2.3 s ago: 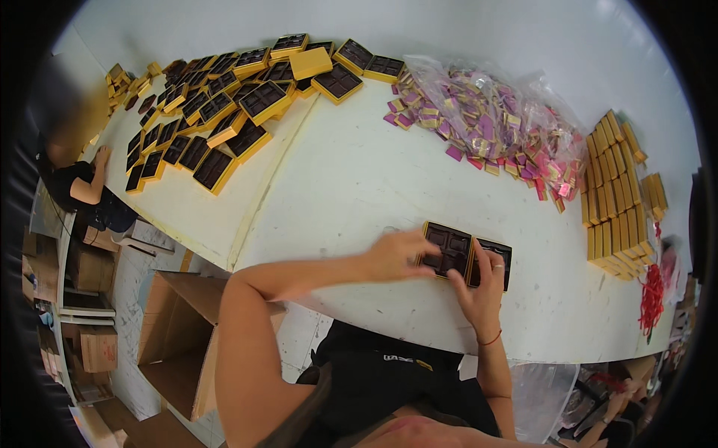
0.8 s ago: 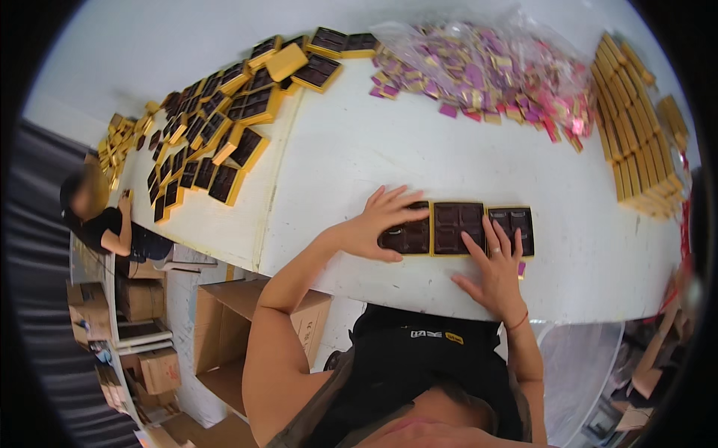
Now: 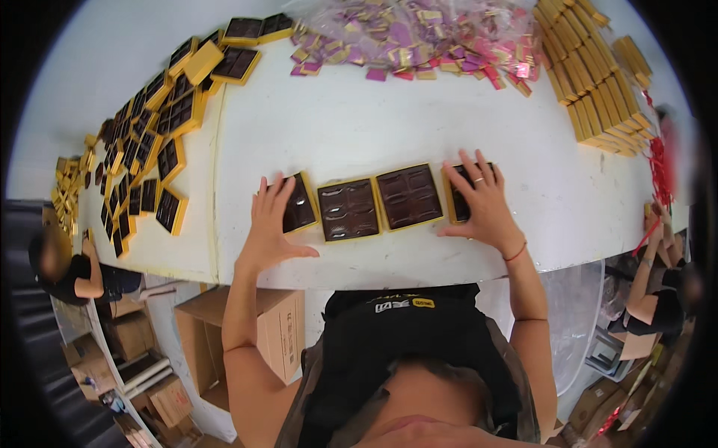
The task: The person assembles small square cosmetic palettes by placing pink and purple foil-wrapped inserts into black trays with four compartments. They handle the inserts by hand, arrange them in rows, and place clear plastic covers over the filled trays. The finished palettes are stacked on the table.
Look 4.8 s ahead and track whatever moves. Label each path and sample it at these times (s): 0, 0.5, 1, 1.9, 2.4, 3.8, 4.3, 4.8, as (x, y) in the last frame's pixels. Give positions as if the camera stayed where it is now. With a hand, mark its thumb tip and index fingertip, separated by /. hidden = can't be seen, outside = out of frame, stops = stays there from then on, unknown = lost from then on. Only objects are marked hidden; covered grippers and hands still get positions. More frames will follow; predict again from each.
black four-compartment tray with gold rim: (295, 203) (334, 216) stops
black four-compartment tray with gold rim: (469, 192) (501, 191) stops
pink and gold foil insert: hidden hidden hidden (303, 203) (302, 199) (302, 242) (311, 232) (332, 242)
pink and gold foil insert: hidden hidden (497, 97) (335, 225) (338, 232) (334, 204) (330, 206) (341, 210)
left hand: (313, 246)/(290, 181) (395, 150)/(397, 111) (444, 74)/(445, 62) (312, 190)/(305, 192) (306, 183)/(301, 186) (307, 241)/(288, 206) (312, 233)/(311, 221) (337, 270)/(336, 233)
right hand: (442, 232)/(447, 166) (492, 96)/(499, 79) (500, 89)/(491, 88) (350, 223)/(344, 216) (353, 231)/(352, 226) (344, 207)/(336, 199) (343, 227)/(338, 201) (352, 242)/(343, 202)

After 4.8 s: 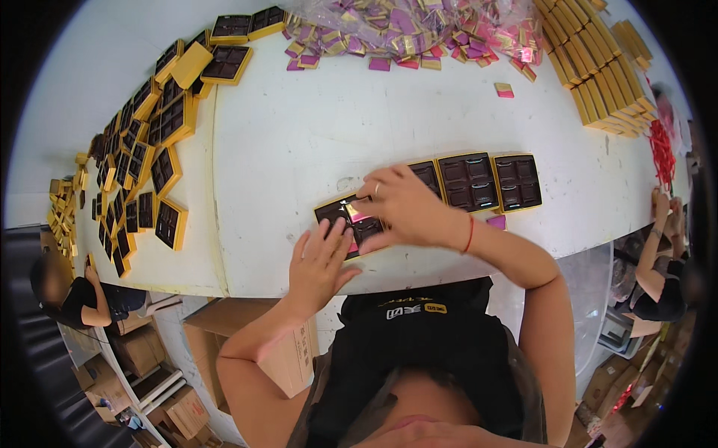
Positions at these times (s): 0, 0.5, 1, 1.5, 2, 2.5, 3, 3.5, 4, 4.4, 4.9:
purple and gold foil insert: hidden hidden (320, 149) (335, 198) (337, 208) stops
purple and gold foil insert: hidden hidden (377, 74) (372, 130) (364, 217) (355, 223) (367, 227) stops
purple and gold foil insert: hidden hidden hidden hidden hidden hidden hidden hidden (362, 114) (365, 164) (393, 183)
purple and gold foil insert: hidden hidden hidden hidden hidden hidden hidden (424, 74) (433, 105) (443, 152) (437, 197)
left hand: (354, 271)/(352, 234) (307, 68)/(308, 54) (311, 149)/(311, 144) (334, 190)/(336, 186) (356, 251)/(333, 192) (354, 246)/(342, 200) (348, 235)/(339, 197) (340, 97)/(338, 81) (361, 122)/(360, 102) (364, 140)/(380, 131) (391, 177)/(396, 168)
right hand: (370, 242)/(358, 200) (384, 67)/(382, 66) (386, 79)/(385, 71) (363, 84)/(373, 80) (380, 214)/(367, 207) (372, 227)/(366, 213) (385, 248)/(370, 219) (432, 81)/(433, 78) (432, 113)/(424, 98) (443, 145)/(440, 133) (441, 197)/(443, 188)

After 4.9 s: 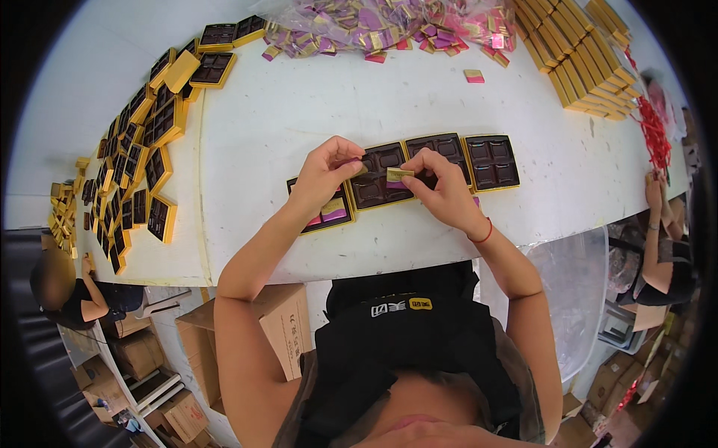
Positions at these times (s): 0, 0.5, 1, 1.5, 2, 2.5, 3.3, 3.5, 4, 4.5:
purple and gold foil insert: (355, 167) (359, 162) (371, 167) (370, 170) stops
purple and gold foil insert: (399, 178) (394, 185) (391, 188) (396, 191) stops
pink and gold foil insert: (376, 56) (376, 56) (376, 56) (376, 56) (378, 60) (374, 67) (360, 129) (360, 164) (357, 200) (355, 188)
pink and gold foil insert: (473, 76) (473, 76) (473, 76) (473, 76) (473, 88) (457, 108) (399, 159) (396, 159) (391, 167) (391, 166)
left hand: (357, 163)/(362, 155) (352, 157)/(348, 151) (363, 165)/(363, 157) (365, 213)/(373, 171) (375, 68)/(380, 57) (374, 77)/(373, 64) (354, 128)/(359, 118) (354, 164)/(356, 155) (355, 210)/(351, 208) (354, 194)/(350, 181)
right hand: (407, 181)/(409, 171) (405, 185)/(396, 175) (398, 208)/(394, 184) (401, 216)/(398, 198) (472, 96)/(469, 86) (466, 112)/(454, 90) (405, 157)/(399, 150) (399, 154)/(394, 149) (394, 160)/(394, 159) (405, 166)/(391, 161)

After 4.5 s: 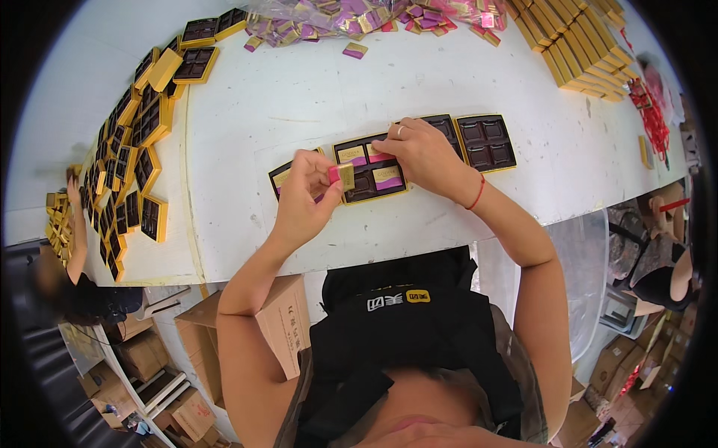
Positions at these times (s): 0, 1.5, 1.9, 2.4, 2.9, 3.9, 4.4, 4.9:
pink and gold foil insert: (341, 176) (361, 189) (352, 190) stops
purple and gold foil insert: hidden (470, 186) (464, 151) (462, 151) (444, 160) (449, 168) stops
purple and gold foil insert: hidden hidden hidden (335, 75) (415, 139) stops
pink and gold foil insert: hidden hidden hidden hidden hidden (418, 31) (407, 77) (423, 159)
pink and gold foil insert: hidden hidden hidden hidden hidden (477, 41) (466, 103) (430, 134)
left hand: (340, 181)/(336, 168) (352, 211)/(362, 179) (349, 59)/(352, 43) (347, 83)/(335, 73) (417, 154)/(422, 126) (420, 39)/(412, 28) (405, 90)/(412, 60) (422, 161)/(408, 154)
right hand: (393, 151)/(379, 146) (477, 189)/(468, 180) (467, 161)/(462, 131) (470, 155)/(463, 140) (452, 160)/(444, 151) (487, 44)/(494, 39) (469, 86)/(469, 84) (442, 129)/(453, 133)

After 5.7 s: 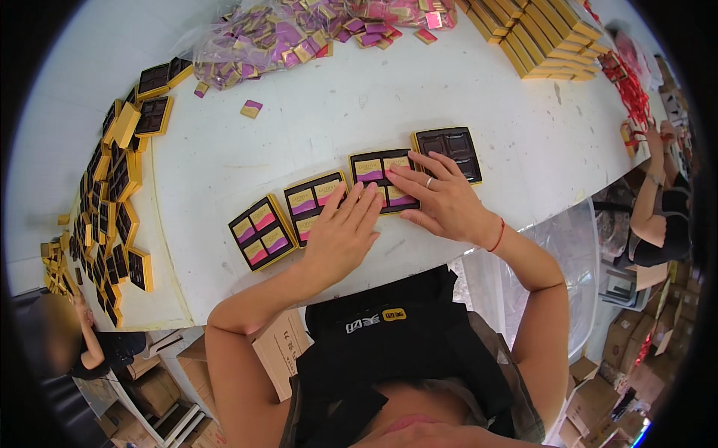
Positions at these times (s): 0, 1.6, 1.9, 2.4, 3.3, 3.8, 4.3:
purple and gold foil insert: (251, 109) (251, 109) (251, 109) (285, 104) (423, 137) (433, 144) (436, 150)
purple and gold foil insert: hidden hidden hidden (407, 60) (460, 168) (461, 170) (457, 177)
left hand: (374, 235)/(379, 197) (376, 231)/(382, 199) (274, 135)/(266, 110) (290, 98)/(284, 87) (421, 151)/(445, 127) (424, 142)/(427, 136) (426, 165)/(431, 141)
right hand: (406, 213)/(398, 176) (402, 171)/(389, 162) (375, 57)/(357, 41) (413, 60)/(403, 48) (468, 170)/(468, 157) (460, 193)/(465, 163) (459, 200)/(455, 178)

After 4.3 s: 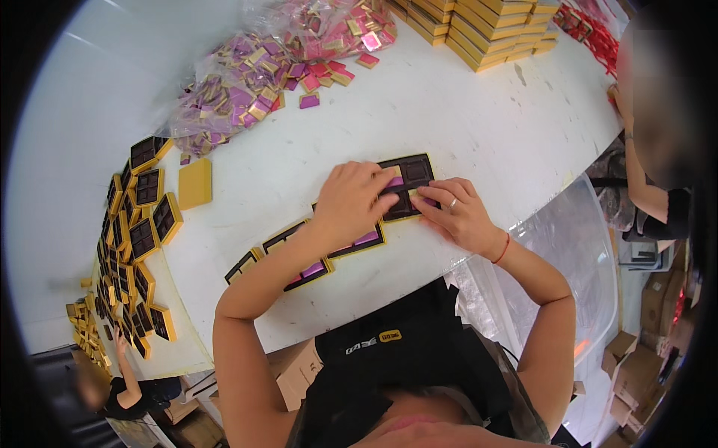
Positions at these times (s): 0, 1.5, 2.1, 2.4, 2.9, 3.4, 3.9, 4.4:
pink and gold foil insert: hidden (389, 196) (399, 209) (399, 217) stops
pink and gold foil insert: hidden (414, 168) (410, 176) (421, 185) stops
bunch of clear plastic covers: hidden hidden hidden hidden hidden (568, 249) (573, 280) (530, 212)
left hand: (385, 194)/(384, 169) (382, 192)/(381, 186) (398, 234)/(402, 202) (379, 226)/(388, 205) (384, 239)/(395, 219) (360, 266)/(369, 251) (353, 300)/(362, 287) (463, 243)/(459, 225)
right hand: (428, 219)/(415, 200) (421, 167)/(420, 160) (418, 179)/(414, 169) (436, 217)/(446, 179) (585, 285)/(571, 287) (576, 248)/(567, 254) (571, 287)/(566, 280) (529, 267)/(509, 220)

